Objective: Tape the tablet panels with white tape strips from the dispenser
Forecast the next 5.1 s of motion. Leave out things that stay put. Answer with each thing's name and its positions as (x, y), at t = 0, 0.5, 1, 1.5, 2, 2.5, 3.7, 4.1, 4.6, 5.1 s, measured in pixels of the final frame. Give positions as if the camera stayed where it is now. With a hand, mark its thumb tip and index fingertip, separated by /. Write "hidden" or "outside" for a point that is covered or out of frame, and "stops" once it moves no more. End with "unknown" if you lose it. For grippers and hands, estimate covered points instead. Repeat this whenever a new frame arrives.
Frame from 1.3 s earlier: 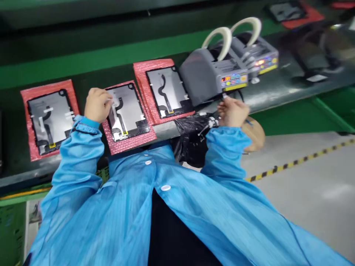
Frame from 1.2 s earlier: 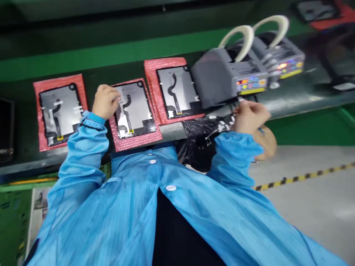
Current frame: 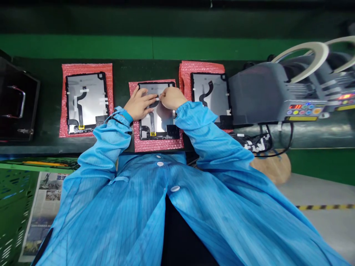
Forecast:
white tape strip: hidden hidden (300, 126) (337, 134) (318, 120) (210, 94) (184, 96) (179, 107) (176, 107) (174, 108)
white tape strip: hidden hidden hidden (300, 126) (268, 123) (190, 112) (177, 113) stops
left hand: (154, 109)/(157, 101) (154, 109)/(154, 102) (174, 115)/(180, 105) (175, 112)/(177, 105) (196, 114)/(190, 110) (182, 108)/(173, 111) (173, 111)/(169, 111) (178, 102)/(172, 104) (172, 104)/(168, 107) (173, 105)/(168, 108)
right hand: (160, 98)/(160, 102) (198, 98)/(198, 99) (299, 119)/(279, 128) (311, 128)/(299, 131) (261, 122)/(287, 121) (190, 110)/(203, 98) (175, 112)/(183, 101) (178, 107)/(181, 110) (178, 104)/(178, 106) (175, 103)/(175, 106)

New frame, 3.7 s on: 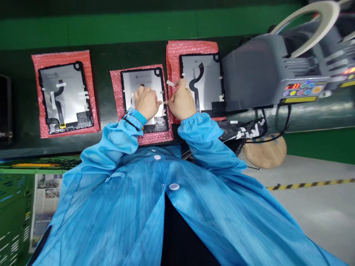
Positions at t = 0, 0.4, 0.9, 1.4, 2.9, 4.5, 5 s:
tablet panel on pink bubble wrap: (144, 100) (144, 100) (144, 100) (144, 100) (139, 97) (66, 94) (66, 94)
white tape strip: (171, 83) (166, 96) (164, 97) (162, 98) (83, 87) stops
white tape strip: (163, 103) (84, 91) stops
left hand: (161, 101)/(157, 102) (164, 91)/(158, 94) (160, 94)/(155, 97) (160, 94)/(155, 98) (114, 99)/(113, 99) (152, 61)/(152, 63) (166, 33)/(168, 29)
right hand: (163, 102)/(170, 89) (164, 97)/(168, 99) (165, 93)/(166, 95) (161, 92)/(163, 95) (158, 90)/(155, 94) unknown

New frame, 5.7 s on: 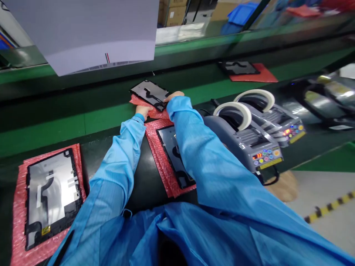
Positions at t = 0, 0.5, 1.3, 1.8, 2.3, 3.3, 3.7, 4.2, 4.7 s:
tablet panel with black flex cable: (151, 94) (164, 72) (147, 177) (135, 186) (134, 183) stops
pink bubble wrap sleeve: (151, 108) (151, 108) (130, 181) (131, 186) stops
white tape strip: hidden hidden hidden hidden hidden (150, 196) (128, 181) (126, 177) (127, 176)
left hand: (154, 108)/(151, 104) (142, 116)/(142, 111) (117, 177)/(100, 158) (104, 179)/(92, 160) (104, 180)/(97, 162) (128, 180)/(130, 179) (127, 177)/(133, 172) (127, 176)/(133, 169) (127, 177)/(132, 165)
right hand: (164, 102)/(166, 100) (187, 83)/(188, 84) (168, 211)/(174, 198) (141, 215)/(145, 213) (177, 236)/(180, 230) (153, 172)/(158, 176) (133, 165)/(135, 168) (131, 163)/(132, 162) (129, 164)/(137, 155)

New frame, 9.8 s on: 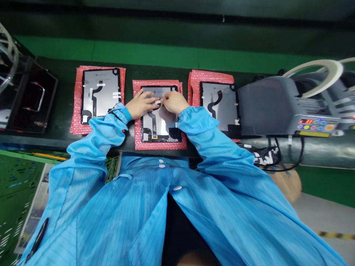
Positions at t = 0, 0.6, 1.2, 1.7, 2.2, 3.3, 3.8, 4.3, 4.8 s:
tablet panel on pink bubble wrap: (101, 95) (101, 95) (101, 104) (83, 110) (95, 41) (82, 38) stops
white tape strip: hidden hidden hidden hidden hidden (294, 134) (333, 149) (328, 140) (306, 168)
left hand: (152, 110)/(159, 109) (151, 109)/(158, 105) (107, 138)/(104, 137) (89, 129)/(93, 130) (89, 59)/(90, 59) (134, 75)/(135, 68) (142, 91)/(143, 87) (169, 93)/(169, 92) (177, 96)/(175, 94)
right hand: (161, 100)/(160, 104) (157, 101)/(165, 102) (92, 70)/(104, 76) (83, 68)/(101, 72) (132, 32)/(131, 32) (300, 141)/(292, 143) (322, 150)/(317, 152) (304, 131)/(311, 143) (262, 167)/(297, 175)

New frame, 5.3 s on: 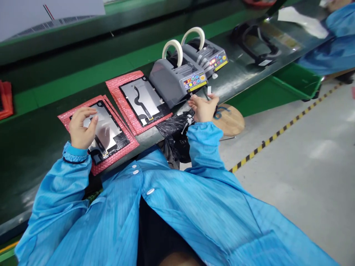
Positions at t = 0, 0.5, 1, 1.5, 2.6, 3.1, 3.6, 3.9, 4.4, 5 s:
white tape strip: (209, 90) (146, 100) (117, 105) (118, 108) (119, 109) (120, 109) (117, 110) (113, 120) (114, 121) (116, 122)
white tape strip: (191, 94) (137, 120) (114, 123) stops
left hand: (97, 116)/(97, 115) (131, 122)/(126, 120) (113, 122)/(111, 127) (113, 126)/(113, 129) (113, 126)/(114, 129) (114, 125)/(113, 129) (107, 121)/(107, 119) (108, 120)/(110, 121) (109, 122)/(111, 124) (111, 123)/(111, 126)
right hand: (194, 96)/(208, 95) (136, 120)/(147, 105) (112, 122)/(120, 108) (115, 122)/(117, 111) (117, 121)/(119, 112) (117, 121)/(119, 112) (115, 122)/(118, 113) (112, 123)/(116, 121) (115, 120)/(117, 121) (118, 120)/(120, 121)

